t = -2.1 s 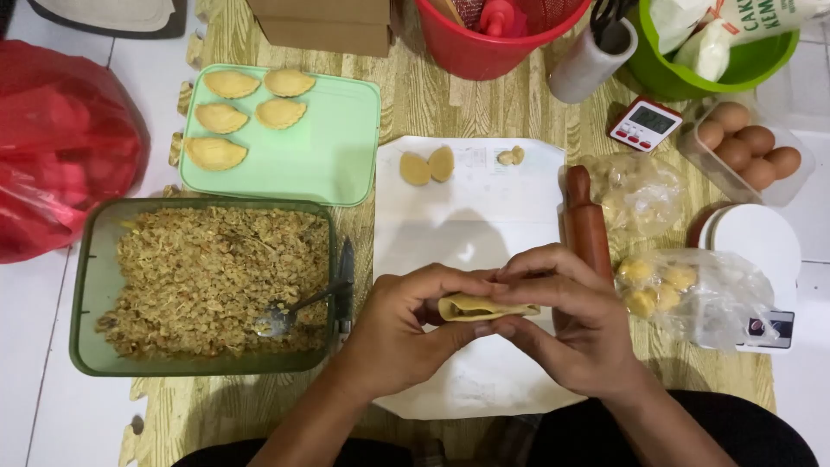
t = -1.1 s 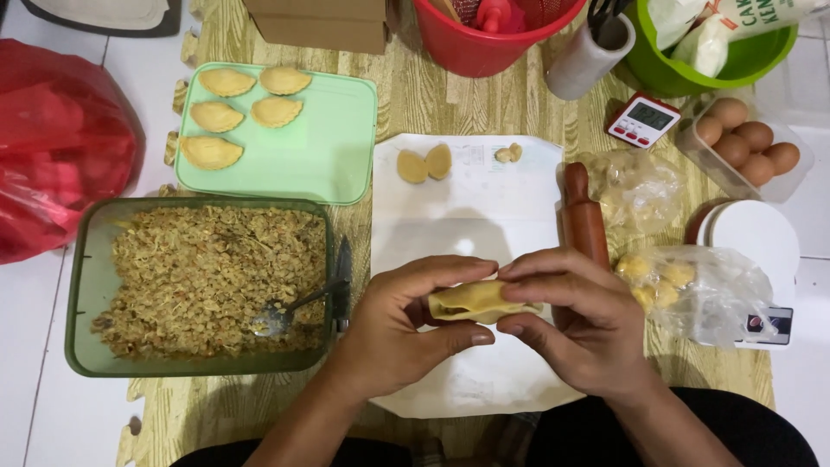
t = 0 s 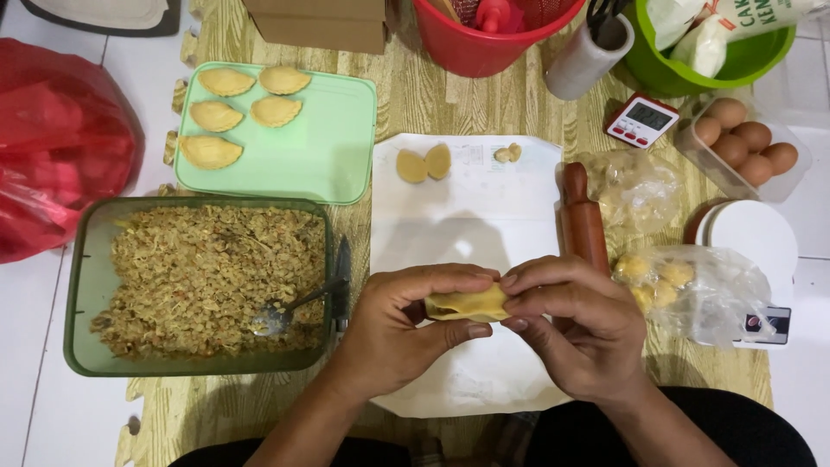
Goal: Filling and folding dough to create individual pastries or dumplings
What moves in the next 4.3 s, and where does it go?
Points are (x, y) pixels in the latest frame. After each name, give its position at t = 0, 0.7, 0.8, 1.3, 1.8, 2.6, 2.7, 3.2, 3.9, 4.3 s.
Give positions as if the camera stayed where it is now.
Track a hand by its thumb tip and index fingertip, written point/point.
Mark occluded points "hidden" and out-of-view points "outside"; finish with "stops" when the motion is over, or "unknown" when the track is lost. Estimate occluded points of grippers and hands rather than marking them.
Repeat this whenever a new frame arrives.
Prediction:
filled half-moon dough pastry: (472, 305) (469, 308) (480, 304) (473, 300) (475, 299) (473, 293) (472, 294) (469, 295) (475, 291) (494, 301)
left hand: (481, 337)/(486, 289) (481, 336)/(492, 288) (478, 335)/(486, 284) (474, 335)/(478, 282) (474, 333)/(478, 278) (471, 328)/(472, 271) (472, 330)/(475, 272) (473, 330)/(472, 267) (483, 320)/(481, 264) (483, 323)/(492, 271)
right hand: (507, 319)/(510, 313) (495, 329)/(501, 321) (494, 363)/(508, 283) (515, 313)/(521, 299) (521, 323)/(521, 293) (530, 321)/(533, 298) (515, 331)/(519, 307) (574, 298)/(573, 303) (501, 321)/(507, 286) (497, 319)/(512, 316)

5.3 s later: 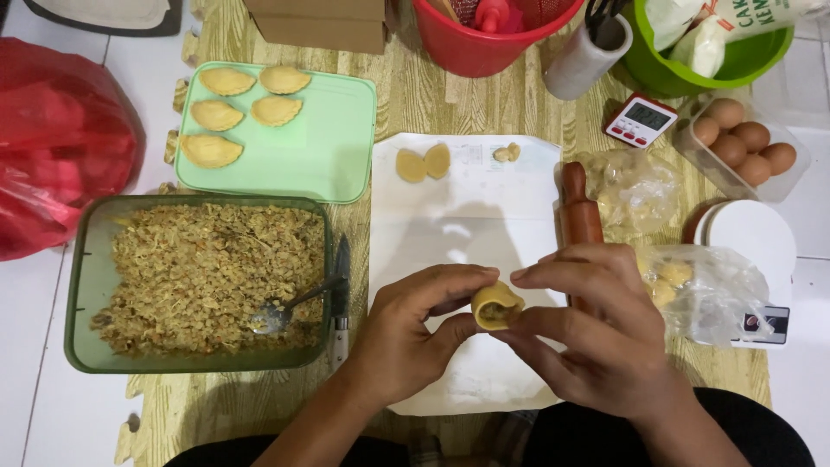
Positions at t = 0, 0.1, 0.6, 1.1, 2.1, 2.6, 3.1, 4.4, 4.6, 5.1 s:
filled half-moon dough pastry: (497, 306) (496, 306) (495, 306) (491, 316) (492, 313) (497, 306) (495, 312) (473, 288) stops
left hand: (485, 326)/(492, 278) (481, 327)/(493, 279) (483, 326)/(491, 280) (488, 333)/(499, 291) (496, 343)/(502, 293) (492, 337)/(501, 286) (493, 336)/(504, 291) (473, 312)/(474, 266) (474, 314)/(485, 265) (477, 319)/(487, 276)
right hand: (496, 333)/(511, 323) (497, 331)/(512, 321) (499, 331)/(515, 321) (504, 340)/(500, 307) (506, 330)/(505, 313) (530, 317)/(513, 277) (516, 309)/(512, 304) (502, 315)/(505, 285) (499, 318)/(505, 289) (503, 314)/(510, 302)

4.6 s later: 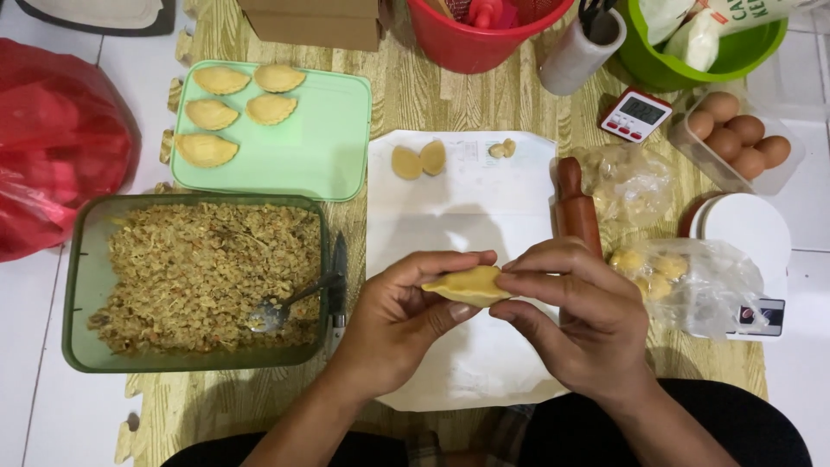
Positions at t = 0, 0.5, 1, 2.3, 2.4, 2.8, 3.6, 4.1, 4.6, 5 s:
filled half-moon dough pastry: (469, 285) (470, 287) (474, 293) (480, 287) (479, 287) (478, 286) (482, 295) (483, 297) (487, 300) (486, 306)
left hand: (469, 310)/(480, 261) (473, 315)/(482, 272) (477, 320)/(487, 271) (473, 306)/(484, 256) (474, 306)/(483, 256) (472, 304)/(481, 252) (476, 313)/(489, 270) (475, 309)/(490, 265) (476, 309)/(493, 270) (477, 313)/(498, 276)
right hand: (495, 314)/(500, 285) (499, 310)/(505, 298) (505, 303)/(504, 290) (522, 288)/(509, 287) (519, 293)/(506, 287) (530, 284)/(510, 267) (509, 291)/(500, 285) (512, 296)/(501, 281) (519, 288)/(504, 275) (504, 296)/(501, 298)

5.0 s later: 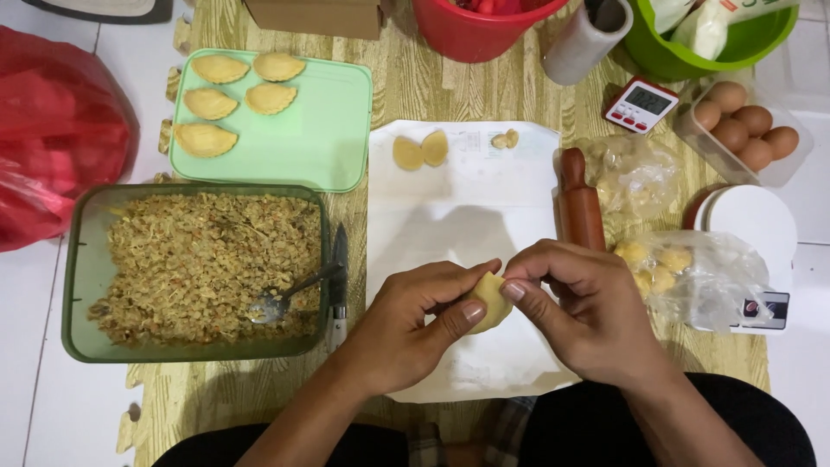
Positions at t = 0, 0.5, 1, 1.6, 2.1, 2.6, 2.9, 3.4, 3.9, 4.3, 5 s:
filled half-moon dough pastry: (489, 302) (489, 309) (489, 314) (464, 272) (456, 268) (450, 261) (453, 265) (448, 259) (450, 263) (451, 260) (457, 265)
left hand: (479, 309)/(501, 271) (480, 309)/(501, 279) (481, 311)/(502, 290) (464, 288)/(469, 259) (469, 295)/(463, 250) (461, 287)/(457, 234) (470, 291)/(467, 242) (461, 284)/(454, 238) (463, 287)/(453, 243) (461, 283)/(453, 241) (470, 292)/(464, 244)
right hand: (507, 292)/(504, 294) (506, 290)/(503, 292) (506, 296)/(496, 291) (534, 264)/(510, 261) (494, 286)/(490, 277) (508, 277)/(499, 263) (497, 276)/(495, 267) (506, 277)/(497, 258) (502, 273)/(496, 266) (503, 273)/(498, 262) (516, 270)/(504, 251)

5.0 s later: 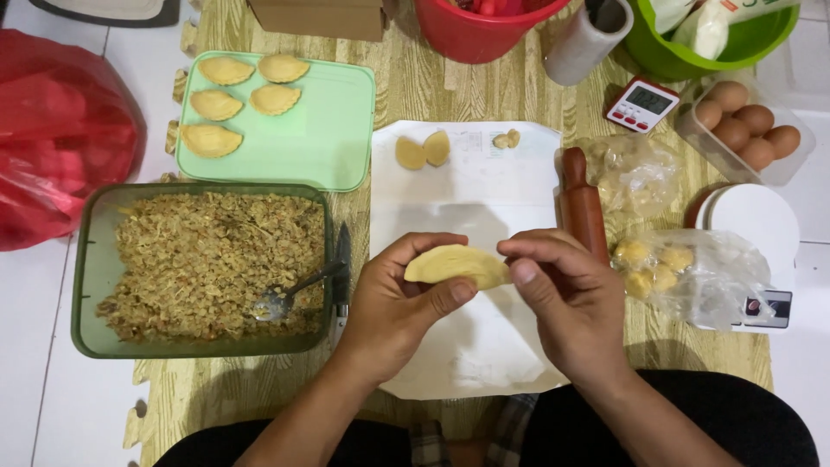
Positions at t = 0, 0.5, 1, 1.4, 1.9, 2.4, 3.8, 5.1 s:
filled half-moon dough pastry: (456, 266) (458, 272) (466, 266) (461, 264) (464, 288) (477, 275) (461, 264) (469, 273)
left hand: (469, 292)/(464, 245) (477, 295)/(474, 252) (461, 274)/(471, 248) (467, 298)/(459, 237) (480, 311)/(488, 268) (478, 296)/(480, 261) (457, 275)/(460, 231) (461, 282)/(469, 247)
right hand: (516, 270)/(503, 251) (502, 271)/(496, 273) (489, 283)/(486, 254) (487, 289)/(489, 253) (489, 310)/(489, 293) (506, 275)/(494, 260) (497, 277)/(485, 271) (498, 286)/(493, 281)

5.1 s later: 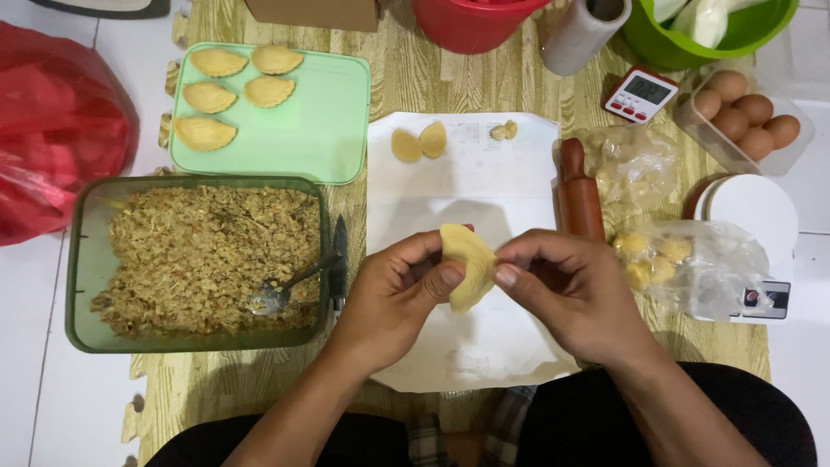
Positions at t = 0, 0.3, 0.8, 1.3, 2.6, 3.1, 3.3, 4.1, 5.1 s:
filled half-moon dough pastry: (469, 265) (465, 261) (466, 262) (475, 284) (479, 295) (479, 301) (479, 303) (476, 305) (462, 314)
left hand: (462, 273)/(470, 238) (459, 268)/(468, 233) (457, 270)/(466, 242) (474, 290)/(484, 256) (473, 298)/(484, 274) (477, 301)/(490, 281) (479, 302)/(493, 284) (479, 306)/(480, 300) (468, 320)/(471, 318)
right hand: (500, 278)/(494, 273) (488, 302)/(481, 296) (486, 294)/(487, 303) (499, 291)/(490, 280) (504, 291)/(496, 290) (506, 296)/(494, 292) (503, 296)/(493, 297) (497, 302)/(487, 292) (498, 306)/(481, 303)

